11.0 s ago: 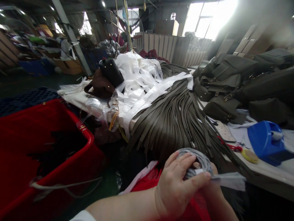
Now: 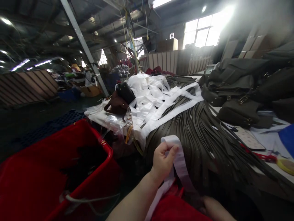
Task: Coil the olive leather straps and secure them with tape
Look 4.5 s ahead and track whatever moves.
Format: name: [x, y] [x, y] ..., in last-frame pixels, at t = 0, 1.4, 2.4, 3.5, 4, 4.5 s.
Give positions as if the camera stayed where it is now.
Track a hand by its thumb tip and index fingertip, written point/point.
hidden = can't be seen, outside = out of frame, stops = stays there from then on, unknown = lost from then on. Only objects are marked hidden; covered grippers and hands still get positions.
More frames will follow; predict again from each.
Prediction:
long translucent white sleeve: [179, 160] [199, 179] [176, 172] [178, 178] [199, 191] [197, 188]
olive leather strap: hidden hidden hidden hidden [274, 180] [241, 175]
left hand: [177, 146]/[178, 149] [207, 175]/[201, 180] [182, 174]/[173, 179] [185, 181]/[175, 184] [206, 204]/[193, 203] [204, 197]/[200, 197]
right hand: [198, 206]/[196, 205] [195, 190]/[194, 172] [204, 157]/[205, 157] unknown

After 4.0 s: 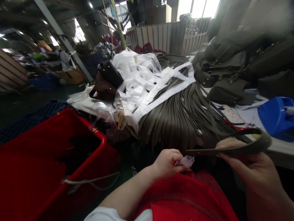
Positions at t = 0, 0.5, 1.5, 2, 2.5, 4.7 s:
long translucent white sleeve: [186, 162] [185, 160] hidden hidden [159, 160] [201, 133]
olive leather strap: [250, 146] [222, 146] [208, 129] [210, 131] [212, 134] [239, 75]
left hand: [191, 171]/[180, 172] [190, 166]/[186, 167] unknown
right hand: [219, 153]/[219, 151] [198, 155]/[197, 156] [201, 128]/[192, 127] unknown

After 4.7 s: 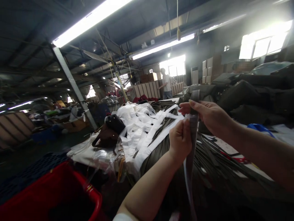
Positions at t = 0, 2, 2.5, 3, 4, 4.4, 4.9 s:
long translucent white sleeve: [188, 172] hidden hidden outside [202, 176] [200, 172] [195, 164]
olive leather strap: [194, 129] hidden hidden [133, 136] [235, 142] [213, 159] [202, 156]

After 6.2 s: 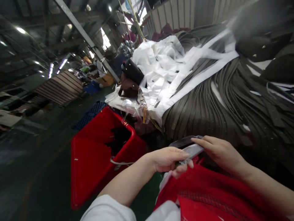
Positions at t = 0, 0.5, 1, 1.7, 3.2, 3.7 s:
long translucent white sleeve: [191, 151] [147, 144] [220, 165] [169, 124] [255, 165] [277, 153]
olive leather strap: [191, 151] [147, 144] [220, 165] [169, 124] [255, 165] [277, 153]
left hand: [189, 154]/[192, 167] [113, 97]/[115, 87] [196, 148]/[189, 163] [154, 113]/[150, 135] [167, 132]/[157, 142] [250, 126]/[242, 150]
right hand: [203, 145]/[191, 141] [163, 177]/[163, 188] [218, 130]/[214, 118] [176, 140]/[173, 135] unknown

